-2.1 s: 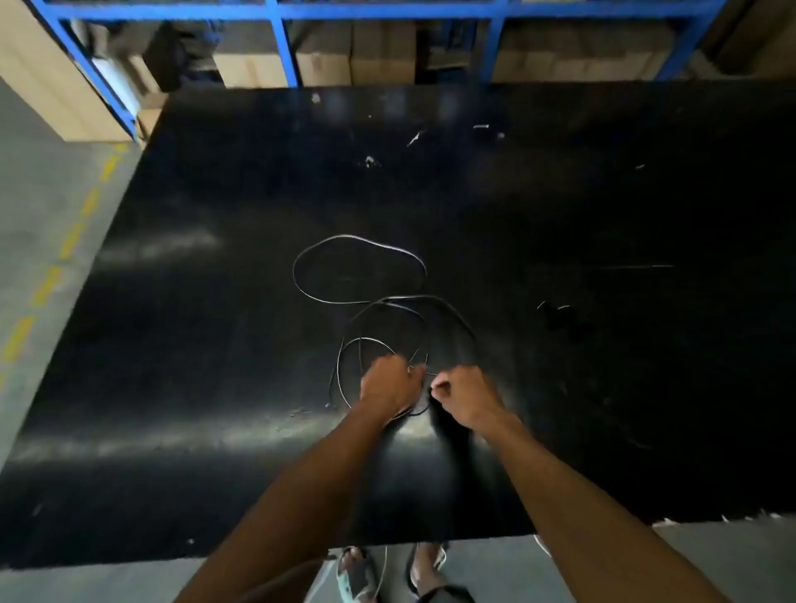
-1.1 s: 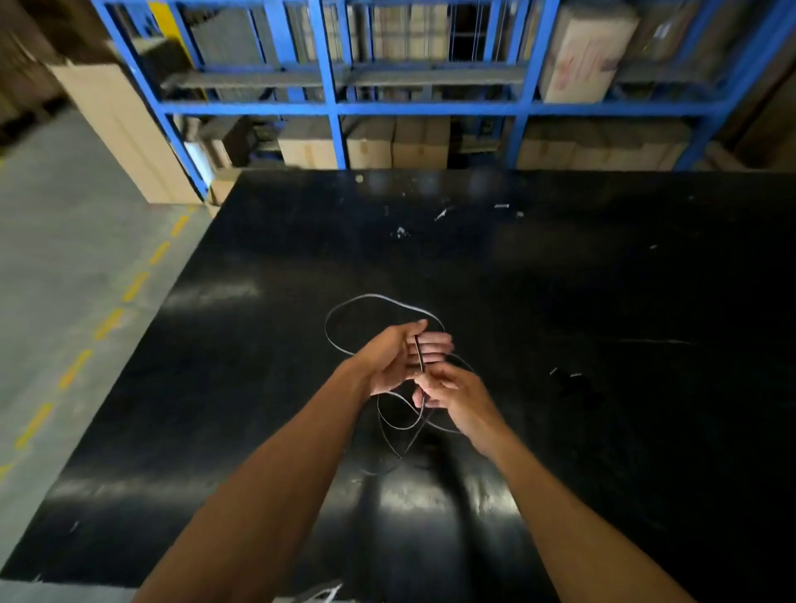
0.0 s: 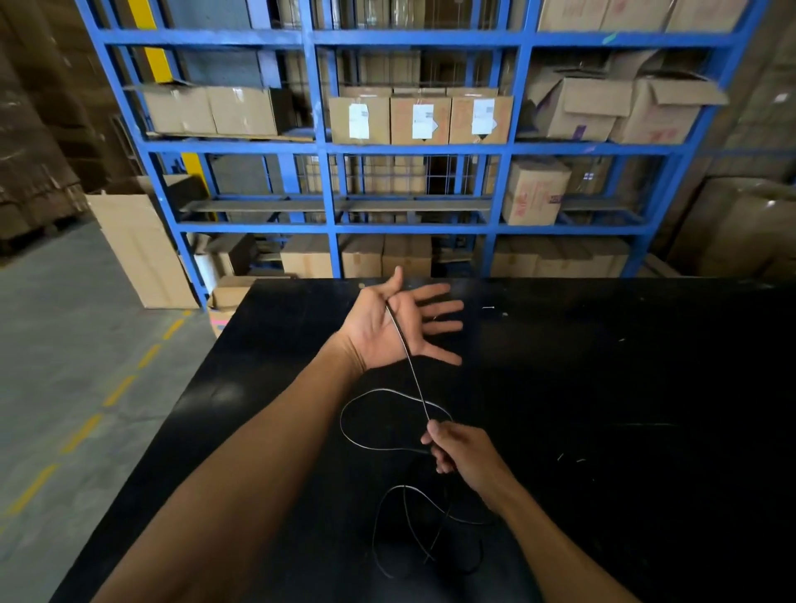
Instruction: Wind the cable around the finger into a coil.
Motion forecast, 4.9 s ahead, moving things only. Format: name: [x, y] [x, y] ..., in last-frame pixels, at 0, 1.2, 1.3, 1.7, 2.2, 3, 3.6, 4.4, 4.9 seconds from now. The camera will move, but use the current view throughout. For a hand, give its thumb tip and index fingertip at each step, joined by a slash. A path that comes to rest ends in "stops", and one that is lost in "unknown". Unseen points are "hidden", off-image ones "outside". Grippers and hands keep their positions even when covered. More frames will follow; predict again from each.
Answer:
black cable: [417, 448] [403, 389] [402, 387] [426, 413] [397, 377] [397, 381] [391, 327] [374, 313] [401, 342]
left hand: [411, 274]/[456, 295] [386, 244]/[432, 260] [393, 247]/[439, 268] [404, 317]/[426, 346] [343, 258]/[386, 270] [379, 297]/[407, 321] [362, 232]/[412, 251] [339, 250]/[387, 264] [388, 260]/[444, 293]
right hand: [428, 423]/[421, 446] [435, 375]/[420, 391] [437, 364]/[437, 394] [443, 306]/[451, 304] [410, 366]/[393, 370] [423, 302]/[428, 316] [416, 354]/[405, 372] [412, 339]/[392, 345] [417, 342]/[423, 352]

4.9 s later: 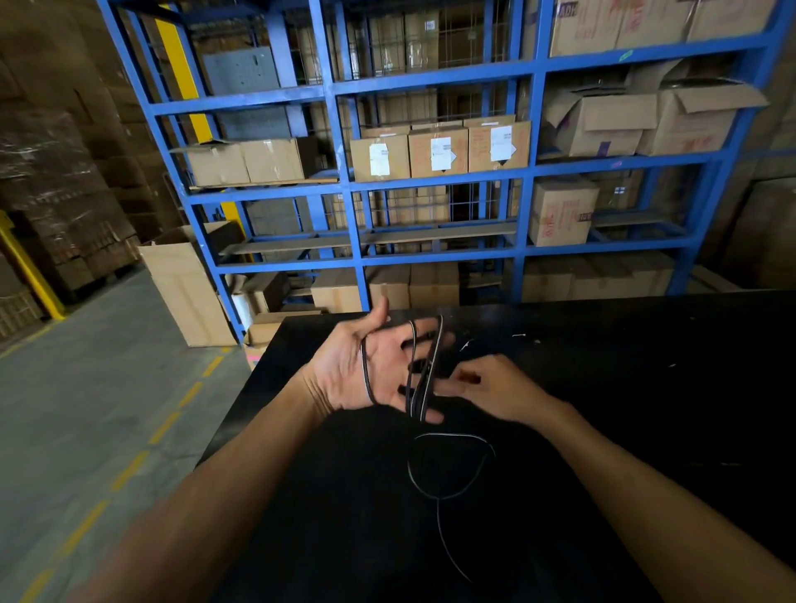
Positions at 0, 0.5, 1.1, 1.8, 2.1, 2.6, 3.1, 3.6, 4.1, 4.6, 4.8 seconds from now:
black cable: [419, 385] [396, 404] [393, 335] [387, 389] [381, 334] [406, 381] [382, 400] [403, 328] [408, 406] [387, 377] [374, 334]
left hand: [397, 304]/[457, 335] [379, 342]/[416, 365] [353, 278]/[413, 291] [367, 331]/[407, 351] [346, 295]/[397, 306] [383, 311]/[444, 342] [373, 338]/[409, 364] [362, 282]/[416, 296] [393, 336]/[445, 373] [367, 324]/[398, 342] [333, 293]/[385, 304]
right hand: [434, 386]/[442, 395] [425, 353]/[428, 355] [419, 404]/[404, 407] [416, 339]/[412, 335] [415, 374]/[402, 348] [430, 387]/[433, 390] [422, 341]/[428, 342] [411, 410]/[402, 427] [437, 366]/[433, 359] [424, 333]/[424, 331] [422, 364]/[411, 355]

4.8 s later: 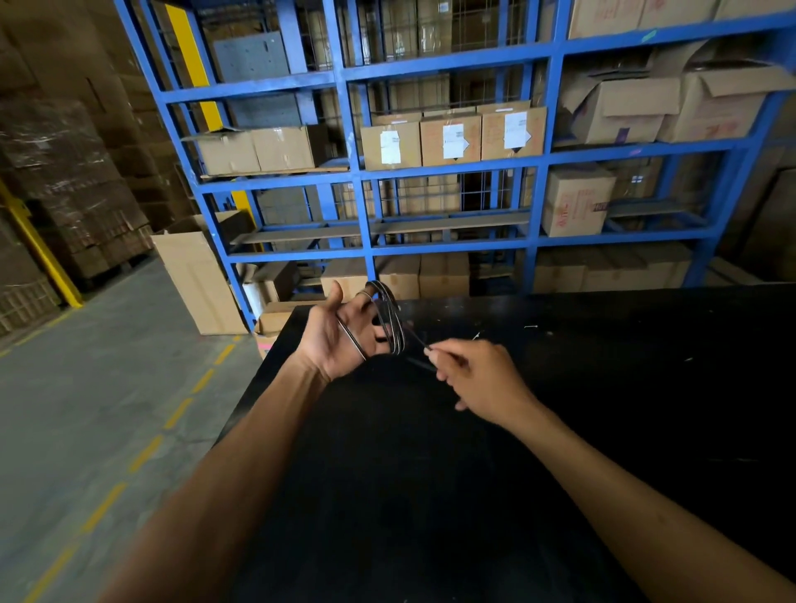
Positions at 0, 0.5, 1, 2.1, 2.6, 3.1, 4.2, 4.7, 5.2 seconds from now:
black cable: [387, 322] [417, 334] [426, 370] [405, 306] [411, 311] [426, 310] [438, 321] [451, 319] [456, 339]
left hand: [346, 281]/[398, 293] [386, 281]/[446, 302] [404, 316]/[446, 340] [365, 279]/[414, 278] [371, 284]/[419, 282] [404, 291]/[433, 294] [410, 281]/[420, 293] [422, 295]/[447, 326] [415, 289]/[382, 272]
right hand: [436, 354]/[425, 344] [442, 375]/[433, 374] [449, 315]/[444, 313] [421, 333]/[436, 325] [423, 341]/[425, 329] [428, 335]/[438, 350] [437, 327]/[429, 333] [449, 328]/[442, 334] [467, 334]/[457, 335]

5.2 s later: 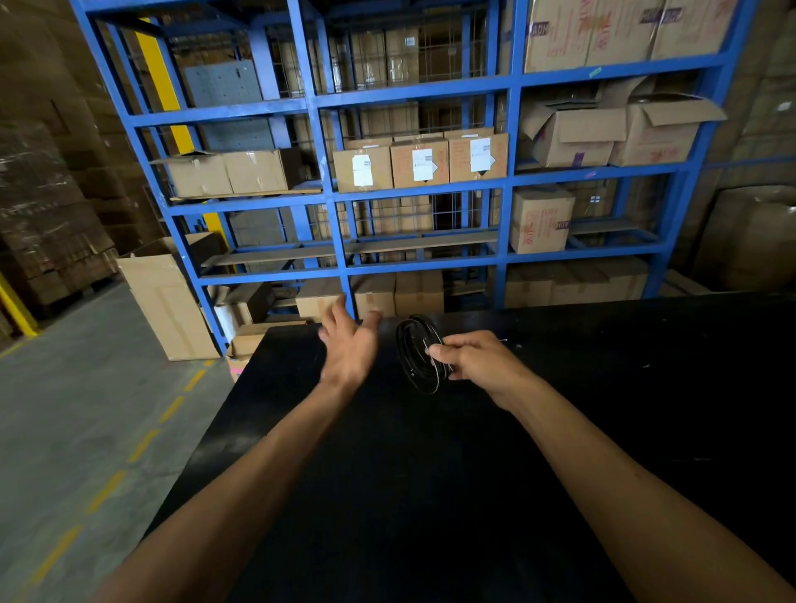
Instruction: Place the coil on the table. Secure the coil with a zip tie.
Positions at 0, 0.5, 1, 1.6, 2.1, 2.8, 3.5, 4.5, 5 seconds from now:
black cable: [420, 354] [418, 371] [419, 357] [434, 375] [461, 387] [546, 451] [566, 480] [533, 391] [532, 368]
black tie strip with white patch: hidden hidden hidden hidden hidden [611, 503] [600, 503] [545, 413] [532, 348]
left hand: [380, 307]/[349, 291] [417, 347]/[429, 332] [406, 327]/[418, 314] [426, 349]/[437, 346] [450, 358]/[464, 354] [529, 427]/[530, 422] [547, 459]/[552, 463] [506, 371]/[511, 364] [516, 361]/[518, 341]
right hand: [430, 349]/[421, 350] [426, 342]/[417, 356] [434, 326]/[424, 318] [452, 359]/[443, 332] [476, 381]/[475, 349] [633, 447]/[624, 446] [615, 517]/[613, 517] [538, 402]/[540, 409] [537, 367]/[529, 360]

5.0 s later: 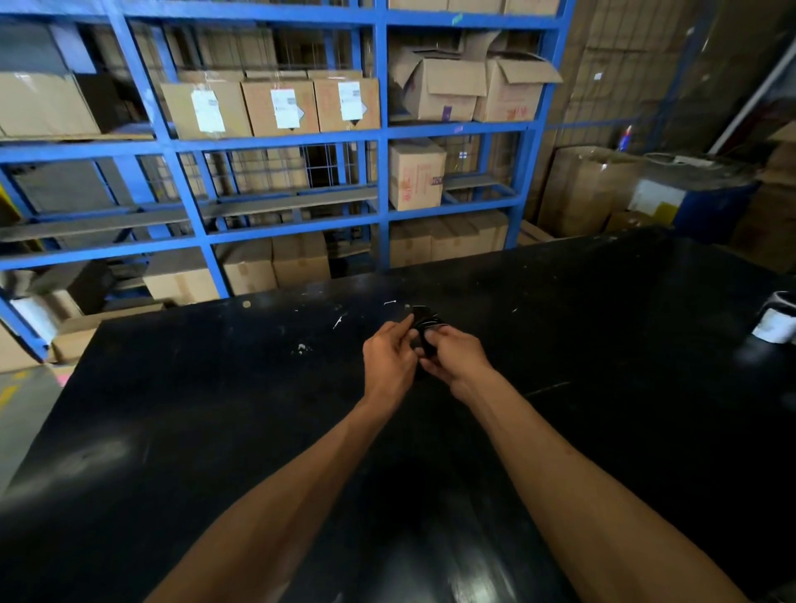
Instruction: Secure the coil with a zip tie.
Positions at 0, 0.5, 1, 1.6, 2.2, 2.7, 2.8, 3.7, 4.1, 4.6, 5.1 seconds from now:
black cable: [424, 338] [428, 353] [428, 355] [442, 350] [451, 344] [460, 330] [460, 326] [447, 336] [457, 365] [470, 406] [472, 408]
black tie strip with white patch: [423, 318] [426, 317] [426, 314] [452, 307] [455, 306] [485, 303] [490, 302] [468, 362] [459, 387] [477, 425] [480, 422]
left hand: [407, 333]/[408, 311] [417, 344]/[421, 329] [414, 339]/[421, 325] [431, 329]/[439, 313] [435, 317]/[440, 302] [444, 341]/[437, 325] [437, 332]/[437, 316] [424, 341]/[424, 336] [459, 350]/[458, 338] [468, 390]/[467, 391] [465, 398]/[464, 401]
right hand: [429, 335]/[421, 329] [442, 346]/[425, 339] [435, 348]/[434, 324] [462, 318]/[451, 304] [463, 305]/[454, 299] [490, 313]/[482, 283] [491, 316]/[487, 284] [460, 365]/[451, 332] [474, 357]/[465, 355] [483, 399]/[474, 387] [517, 452]/[516, 455]

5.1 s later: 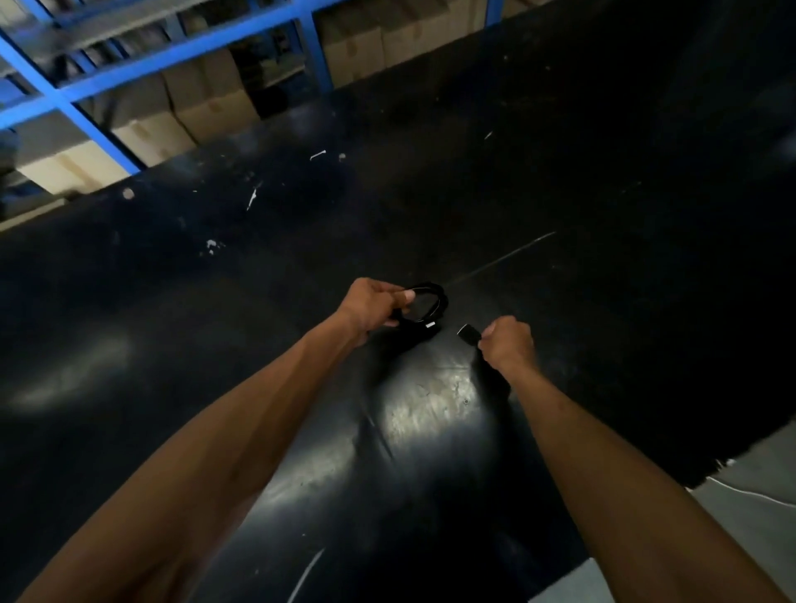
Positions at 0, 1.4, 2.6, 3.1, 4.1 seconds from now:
black cable: [420, 307] [412, 311] [399, 311] [437, 323] [409, 337]
black tie strip with white patch: [430, 324] [430, 344] [361, 356] [395, 339] [379, 347]
black tie strip: [470, 334] [400, 279] [450, 280] [484, 320] [442, 330]
left hand: [410, 296]/[410, 298] [410, 293]/[416, 290] [393, 357]/[400, 319] [413, 347]/[408, 334] [388, 355]/[374, 341]
right hand: [483, 340]/[483, 342] [416, 298]/[420, 278] [455, 275]/[441, 267] [487, 318]/[485, 311] [449, 332]/[444, 323]

